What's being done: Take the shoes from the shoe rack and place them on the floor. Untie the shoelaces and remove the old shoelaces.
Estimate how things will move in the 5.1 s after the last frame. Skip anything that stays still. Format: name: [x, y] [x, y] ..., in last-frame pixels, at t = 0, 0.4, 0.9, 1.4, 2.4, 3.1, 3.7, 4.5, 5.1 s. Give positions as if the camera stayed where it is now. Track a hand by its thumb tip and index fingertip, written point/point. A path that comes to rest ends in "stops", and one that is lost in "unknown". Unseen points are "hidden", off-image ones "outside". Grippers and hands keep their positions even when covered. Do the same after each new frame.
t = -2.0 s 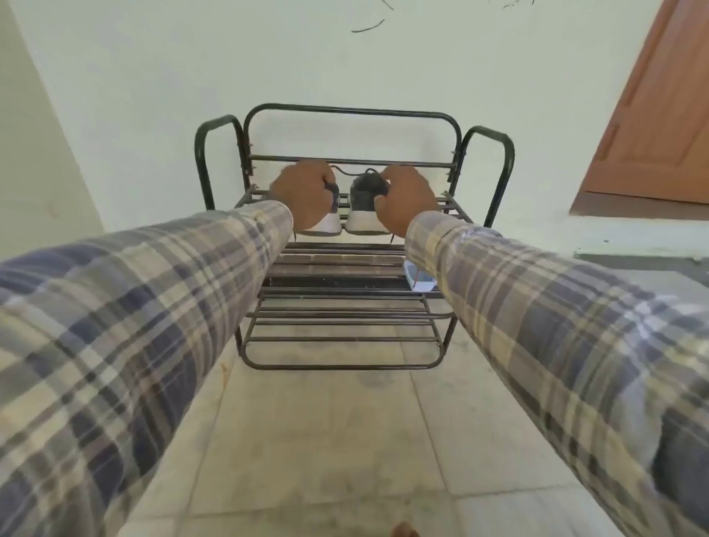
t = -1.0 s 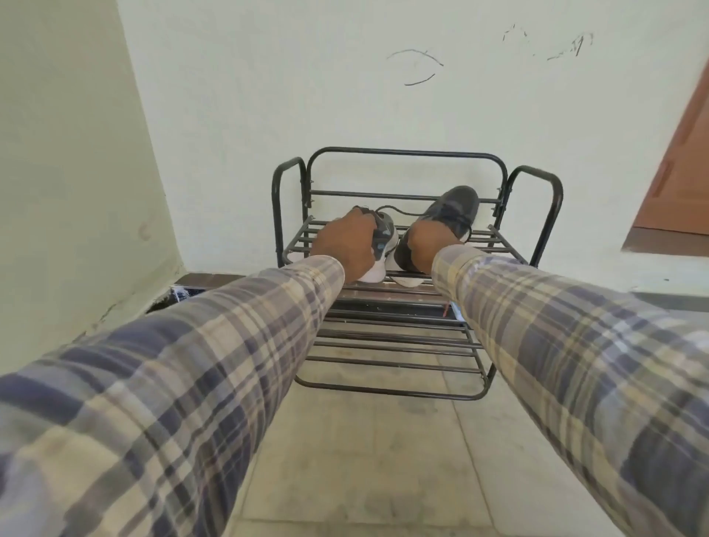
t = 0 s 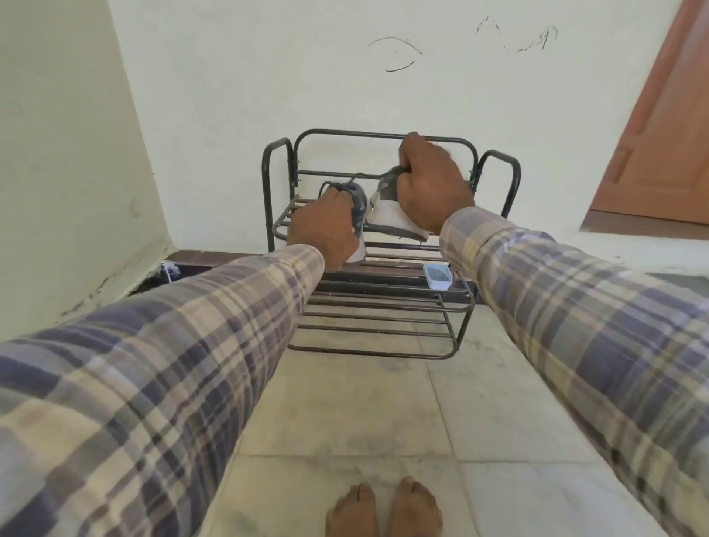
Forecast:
dark grey sneaker with white sole: [349, 216] [354, 371] [335, 433] [321, 456] [330, 441] stops
dark grey sneaker with white sole: [397, 203] [398, 384] [380, 435] [374, 449] [378, 452] [381, 459] [384, 456] [391, 460] [376, 448]
black shoelace: [412, 271] [400, 333] [384, 416] [375, 423] [384, 423] [390, 424] [373, 426] [406, 436] [377, 428]
left hand: [351, 228]/[349, 209] [368, 389]/[367, 363] [335, 472]/[334, 450] [340, 481]/[329, 476] [369, 437]/[374, 421] [384, 434]/[379, 419] [335, 395]/[341, 394] [396, 435]/[398, 423] [390, 410]/[379, 415]
right hand: [413, 179]/[406, 171] [398, 354]/[393, 338] [385, 477]/[373, 457] [373, 491]/[372, 484] [393, 451]/[395, 428] [394, 451]/[397, 433] [404, 457]/[403, 434] [407, 455]/[406, 437] [399, 450]/[399, 429]

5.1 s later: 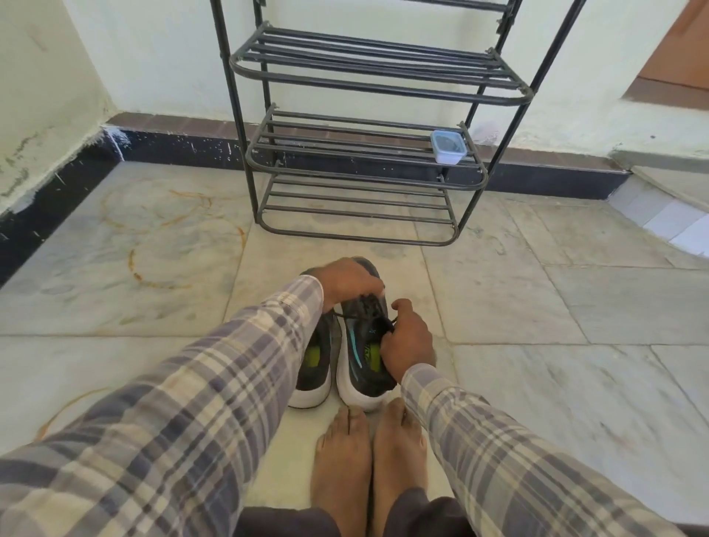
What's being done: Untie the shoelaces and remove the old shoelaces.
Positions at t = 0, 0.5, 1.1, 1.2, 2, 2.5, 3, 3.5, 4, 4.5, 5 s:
dark grey sneaker with white sole: [366, 329] [390, 328] [392, 330] [394, 329] [402, 328] [392, 328] [393, 331] [393, 330] [393, 329] [389, 329] [386, 328]
black shoelace: [369, 309] [384, 295] [390, 304] [391, 304] [404, 307] [407, 297] [386, 308] [400, 306] [407, 296] [410, 317] [383, 307]
left hand: [384, 290]/[371, 295] [385, 260]/[384, 267] [366, 278]/[369, 266] [384, 313]/[380, 302] [380, 332]/[375, 319] [375, 334]/[369, 321] [378, 334]/[372, 322] [376, 334]/[370, 322] [374, 334]/[368, 323] [376, 334]/[367, 321] [379, 323]/[369, 314]
right hand: [391, 331]/[392, 311] [410, 327]/[413, 308] [409, 321]/[402, 308] [406, 313]/[403, 311] [405, 297]/[414, 305] [421, 265]/[421, 271] [399, 321]/[392, 302] [419, 315]/[408, 306] [443, 262]/[443, 263] [373, 397]/[396, 383] [393, 306]/[387, 297]

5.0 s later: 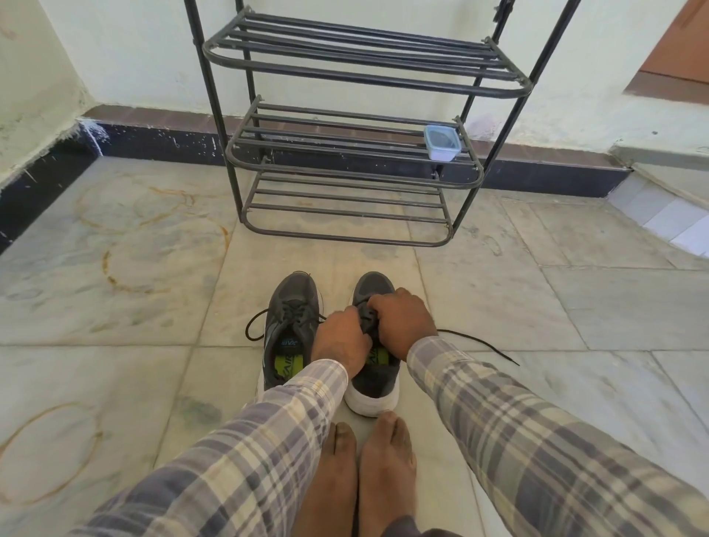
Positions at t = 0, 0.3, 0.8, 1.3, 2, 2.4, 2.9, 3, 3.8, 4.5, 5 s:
black shoelace: [371, 314] [368, 314] [379, 311] [391, 319] [387, 322] [390, 324] [367, 310] [384, 317] [392, 323] [370, 313] [393, 323]
left hand: [367, 332]/[356, 322] [362, 335]/[355, 325] [354, 335]/[349, 326] [354, 336]/[348, 328] [371, 344]/[378, 308] [381, 317]/[370, 322] [359, 278]/[355, 274] [382, 295]/[358, 272] [391, 316]/[377, 318] [334, 291]/[331, 293] [383, 319]/[388, 315]
right hand: [382, 314]/[376, 304] [380, 312]/[378, 306] [387, 311]/[389, 304] [402, 315]/[420, 331] [390, 322]/[413, 296] [384, 346]/[394, 318] [390, 345]/[396, 318] [392, 346]/[399, 321] [392, 346]/[398, 323] [397, 348]/[399, 327] [392, 350]/[398, 322]

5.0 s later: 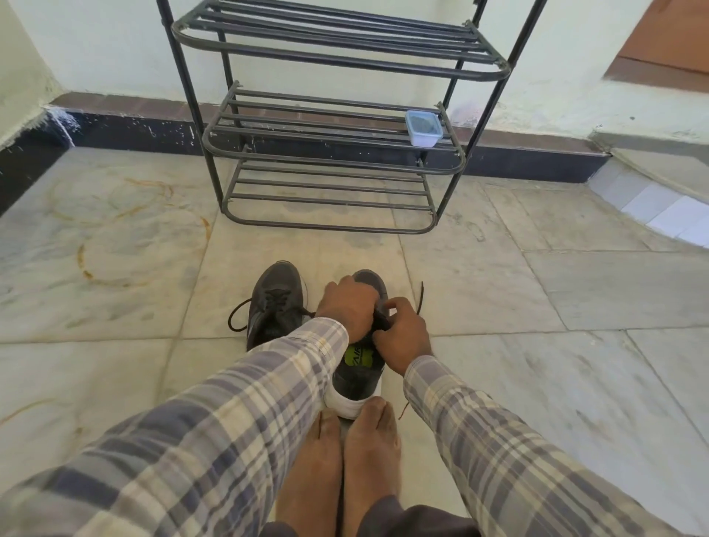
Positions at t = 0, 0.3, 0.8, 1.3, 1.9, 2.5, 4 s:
dark grey sneaker with white sole: [361, 338] [362, 338] [360, 337] [361, 339] [369, 336] [373, 337] [378, 339]
black shoelace: [378, 310] [372, 304] [372, 298] [352, 289] [366, 304] [370, 304] [382, 304]
left hand: [367, 306]/[373, 302] [356, 287]/[356, 288] [369, 286]/[373, 270] [335, 258]/[342, 259] [349, 303]/[347, 290] [361, 320]/[342, 303] [360, 330]/[352, 326]
right hand: [377, 336]/[383, 309] [377, 336]/[384, 311] [377, 338]/[381, 312] [380, 338]/[384, 313] [376, 322]/[368, 289] [387, 310]/[390, 307] [419, 294]/[410, 298]

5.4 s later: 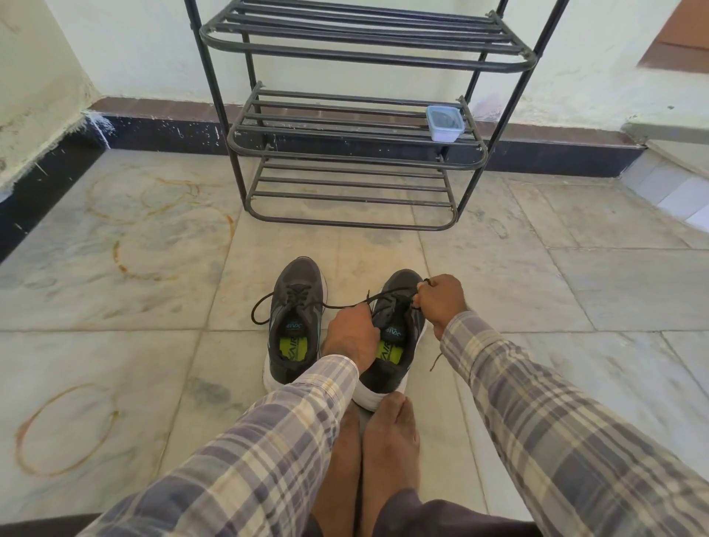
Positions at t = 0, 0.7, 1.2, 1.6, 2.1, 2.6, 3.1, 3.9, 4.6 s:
black shoelace: [398, 297] [389, 290] [387, 294] [400, 301] [383, 300] [393, 304] [401, 309] [388, 294] [385, 291]
left hand: [375, 323]/[366, 319] [377, 317]/[369, 320] [373, 324]/[366, 325] [369, 326]/[362, 324] [376, 329]/[364, 330] [387, 307]/[370, 308] [390, 300]/[388, 292] [391, 268]/[388, 262] [378, 265]/[388, 274]
right hand: [419, 286]/[418, 293] [418, 277]/[417, 282] [394, 294]/[403, 289] [449, 303]/[450, 295] [381, 328]/[398, 295] [403, 323]/[407, 307] [405, 322]/[405, 314] [407, 322]/[408, 316] [402, 324]/[402, 317]

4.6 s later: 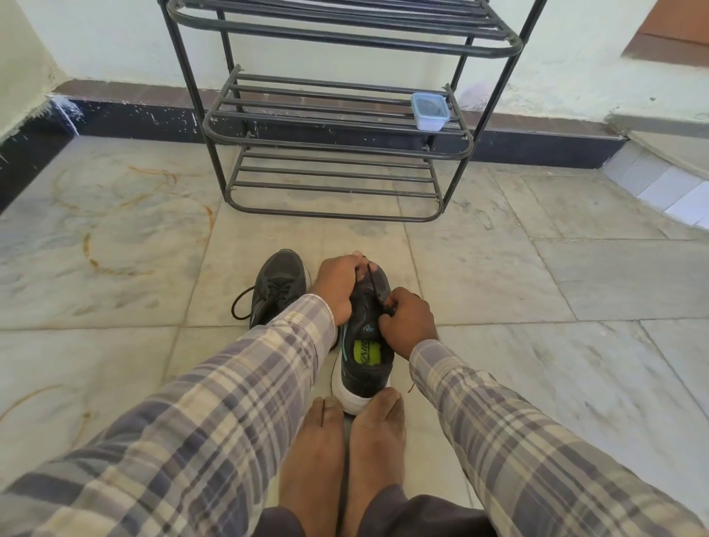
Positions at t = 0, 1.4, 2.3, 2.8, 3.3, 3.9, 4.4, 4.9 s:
black shoelace: [369, 285] [378, 300] [365, 288] [377, 302] [360, 293] [364, 296] [371, 301] [347, 289]
left hand: [362, 258]/[371, 267] [370, 295]/[373, 291] [351, 259]/[360, 266] [362, 289]/[365, 278] [347, 271]/[351, 272] [347, 276]/[343, 274] [365, 295]/[359, 282] [336, 240]/[345, 245]

